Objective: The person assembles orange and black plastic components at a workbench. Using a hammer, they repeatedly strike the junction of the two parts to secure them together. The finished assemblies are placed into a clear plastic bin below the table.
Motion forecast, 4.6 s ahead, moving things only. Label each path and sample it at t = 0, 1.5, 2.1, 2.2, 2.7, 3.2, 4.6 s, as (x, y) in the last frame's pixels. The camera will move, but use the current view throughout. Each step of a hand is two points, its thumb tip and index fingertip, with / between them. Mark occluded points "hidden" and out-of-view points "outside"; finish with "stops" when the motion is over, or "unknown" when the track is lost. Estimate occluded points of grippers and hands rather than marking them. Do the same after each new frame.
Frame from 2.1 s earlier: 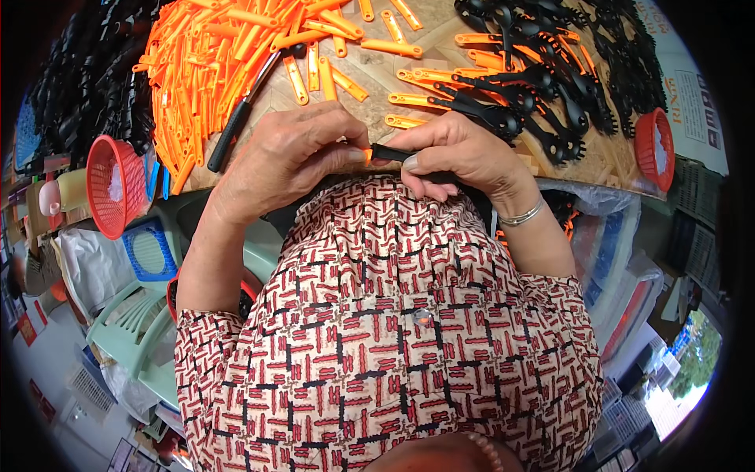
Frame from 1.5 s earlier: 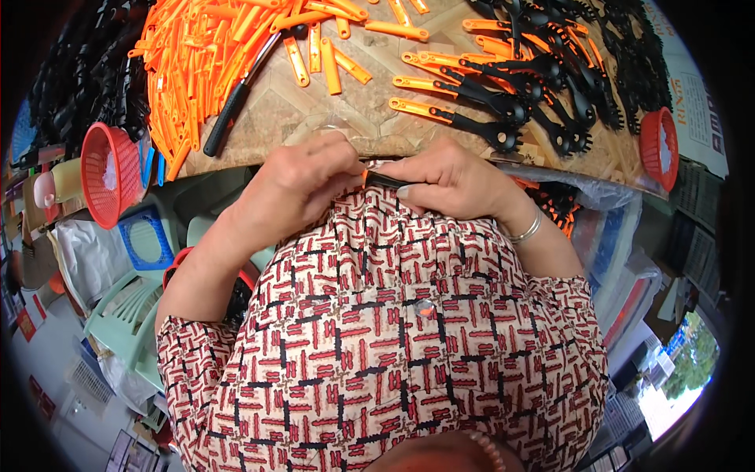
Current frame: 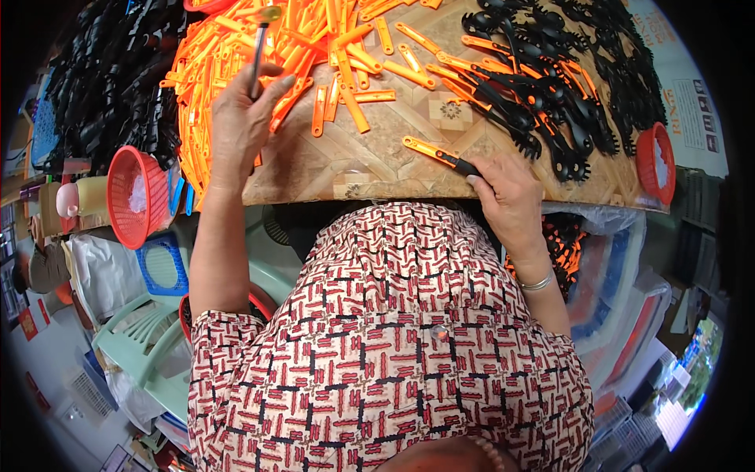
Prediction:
small mallet with black grip: (256, 77) (449, 141) (440, 139) (438, 142) (417, 194) (399, 170) (399, 86)
black pasta spoon with orange handle: (462, 166) (463, 205) (461, 201) (461, 202) (462, 205) (460, 200) hidden
left hand: (286, 78)/(280, 77) (465, 152)/(453, 147) (459, 146)/(447, 141) (454, 143)/(444, 134) (400, 197)/(407, 183) (384, 171)/(398, 150) (423, 81)/(422, 67)
right hand: (476, 180)/(475, 160) (455, 213)/(459, 221) (457, 187)/(448, 209) (457, 187)/(449, 209) (458, 191)/(449, 206) (456, 190)/(448, 206) (499, 173)/(501, 178)

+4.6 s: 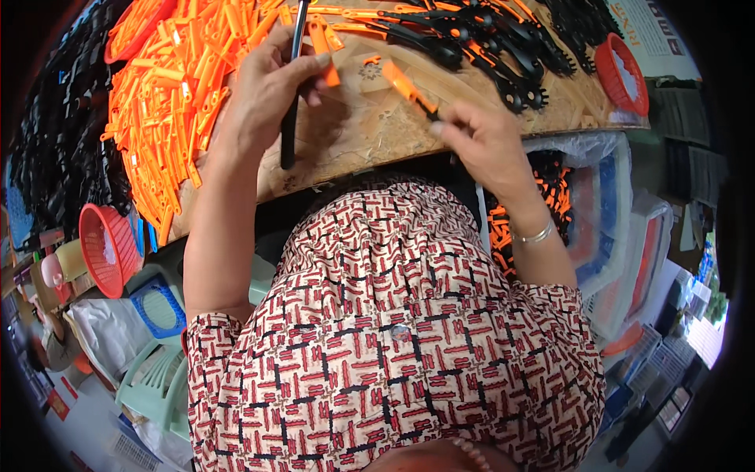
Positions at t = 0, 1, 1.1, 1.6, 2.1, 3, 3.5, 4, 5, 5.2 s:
small mallet with black grip: (294, 65) (373, 128) (374, 128) (323, 107) (340, 137) (228, 94) (287, 87) (313, 84) (385, 117) (384, 115)
black pasta spoon with orange handle: (433, 116) (415, 164) (415, 163) (418, 164) (417, 163) hidden hidden hidden hidden hidden
black pasta spoon with orange handle: hidden hidden hidden hidden hidden hidden (413, 55) (415, 97) (421, 158) (420, 157)
orange plastic handle cover: (324, 57) (398, 127) (399, 127) (395, 128) (398, 132) hidden hidden hidden hidden hidden
orange plastic handle cover: hidden hidden hidden hidden hidden hidden hidden (338, 78) (400, 137) (400, 136)
left hand: (327, 53)/(326, 40) (403, 125)/(394, 107) (402, 128)/(394, 110) (352, 103)/(348, 67) (336, 148)/(353, 112) (254, 82)/(252, 77) (305, 75)/(297, 65) (339, 87)/(331, 75) (406, 125)/(412, 101) (407, 126)/(414, 102)
right hand: (442, 126)/(445, 130) (411, 162)/(403, 172) (411, 161)/(403, 173) (412, 151)/(411, 175) (412, 149)/(409, 174) (466, 70)/(474, 62) (430, 73)/(430, 71) (438, 115)/(431, 92) (421, 165)/(421, 154) (421, 163)/(420, 156)

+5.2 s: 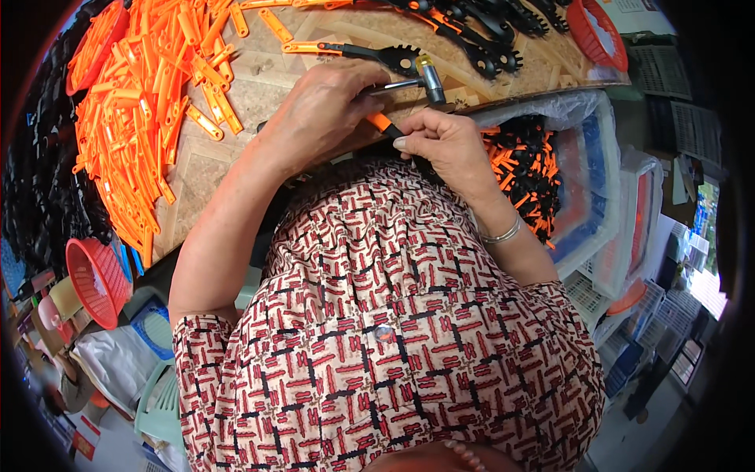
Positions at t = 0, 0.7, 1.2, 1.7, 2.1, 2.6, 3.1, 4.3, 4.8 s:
small mallet with black grip: (352, 97) (349, 82) (318, 131) (327, 155) (273, 125) (228, 116) (183, 130) (321, 105) (326, 130)
black pasta spoon with orange handle: (396, 135) (396, 135) (394, 145) (394, 140) (504, 143) hidden hidden hidden hidden
black pasta spoon with orange handle: (357, 52) (357, 52) (357, 52) (357, 52) (357, 52) (352, 52) (308, 61) (390, 143) (376, 130)
orange plastic handle cover: (372, 116) (370, 110) (372, 114) (369, 105) (483, 116) hidden hidden hidden hidden
left hand: (377, 104)/(382, 79) (364, 82)/(373, 60) (320, 150)/(337, 105) (316, 169)/(342, 129) (284, 138)/(271, 99) (236, 118)/(222, 111) (197, 124)/(192, 118) (351, 108)/(344, 108) (335, 133)/(338, 116)
right hand: (398, 141)/(397, 133) (383, 122)/(392, 152) (386, 137)/(388, 159) (393, 138)/(390, 157) (503, 139)/(500, 152) (396, 58)/(398, 53) (347, 66)/(357, 51) (386, 157)/(394, 169) (379, 148)/(382, 152)

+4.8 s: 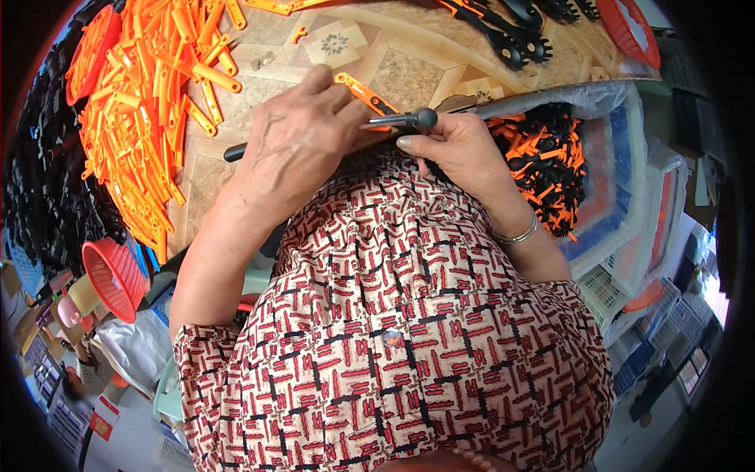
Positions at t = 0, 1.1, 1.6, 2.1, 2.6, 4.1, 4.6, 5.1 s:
small mallet with black grip: (342, 129) (339, 90) (342, 97) (332, 154) (312, 144) (184, 152) (218, 123) (221, 93)
black pasta spoon with orange handle: (396, 123) (407, 135) (414, 133) (409, 138) (393, 129) hidden hidden hidden
black pasta spoon with orange handle: hidden hidden hidden hidden hidden (349, 1) (399, 84) (404, 119)
orange plastic handle cover: (373, 127) (380, 102) (386, 101) (389, 107) (368, 92) hidden hidden hidden
left hand: (351, 131)/(354, 114) (374, 94)/(358, 74) (375, 91)/(362, 74) (340, 166)/(335, 110) (297, 160)/(320, 117) (196, 137)/(191, 133) (238, 118)/(227, 122) (242, 88)/(218, 93)
right hand: (400, 143)/(403, 147) (401, 151)/(412, 166) (403, 122)/(405, 153) (399, 125)/(399, 155) (382, 122)/(382, 144) (361, 7)/outside (408, 95)/(401, 70) (410, 134)/(404, 106)

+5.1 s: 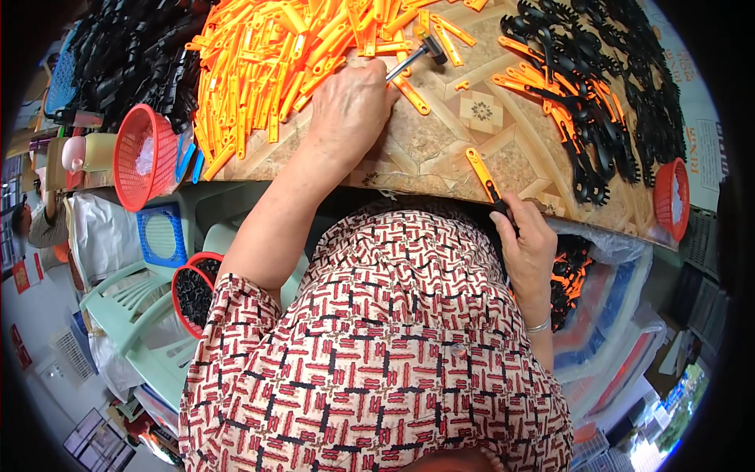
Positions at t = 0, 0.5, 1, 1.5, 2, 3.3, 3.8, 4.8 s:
small mallet with black grip: (377, 84) (367, 85) (473, 141) (468, 140) (459, 139) (445, 174) (402, 144) (399, 85)
black pasta spoon with orange handle: (499, 203) (486, 206) (483, 199) (484, 199) (482, 197) (482, 195) (578, 248) hidden
orange plastic handle cover: hidden hidden (479, 169) (475, 165) (476, 166) (472, 163) (571, 219) hidden
left hand: (397, 94)/(374, 82) (364, 89)/(358, 81) (479, 147)/(484, 134) (469, 143)/(472, 135) (467, 142)/(470, 133) (398, 173)/(433, 156) (419, 163)/(433, 127) (423, 90)/(419, 76)
right hand: (497, 216)/(505, 194) (482, 216)/(492, 192) (477, 207)/(487, 187) (478, 209)/(487, 188) (483, 206)/(488, 181) (483, 200)/(483, 191) (574, 254)/(577, 240) (540, 129)/(551, 94)

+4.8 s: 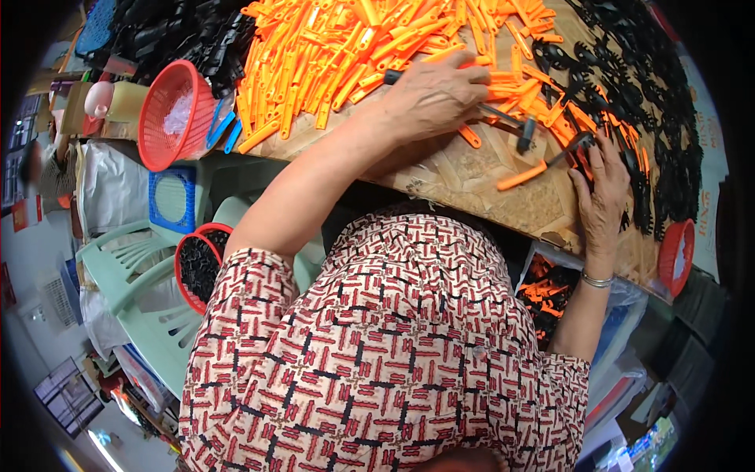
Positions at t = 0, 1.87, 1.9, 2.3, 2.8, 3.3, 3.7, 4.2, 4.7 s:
small mallet with black grip: (466, 104) (424, 137) stops
black pasta spoon with orange handle: hidden (572, 200) (570, 200) (559, 195) (554, 192) (570, 177) (575, 192) (527, 239) (510, 234)
black pasta spoon with orange handle: (552, 162) (606, 173) stops
orange plastic handle piece: hidden hidden hidden hidden hidden hidden hidden (521, 111) (526, 147)
left hand: (478, 110)/(477, 95) (526, 143)/(543, 129) (536, 156)/(553, 141) (427, 34)/(429, 22) (520, 49)/(530, 37) (435, 63)/(446, 48) (491, 94)/(501, 76) (498, 113)/(521, 109) (516, 77)/(518, 66)
right hand: (575, 169)/(592, 139) (573, 207)/(583, 184) (568, 207)/(577, 182) (557, 208)/(570, 190) (553, 206)/(564, 188) (568, 192)/(578, 172) (573, 196)/(584, 192) (521, 244)/(525, 244) (503, 239)/(503, 241)

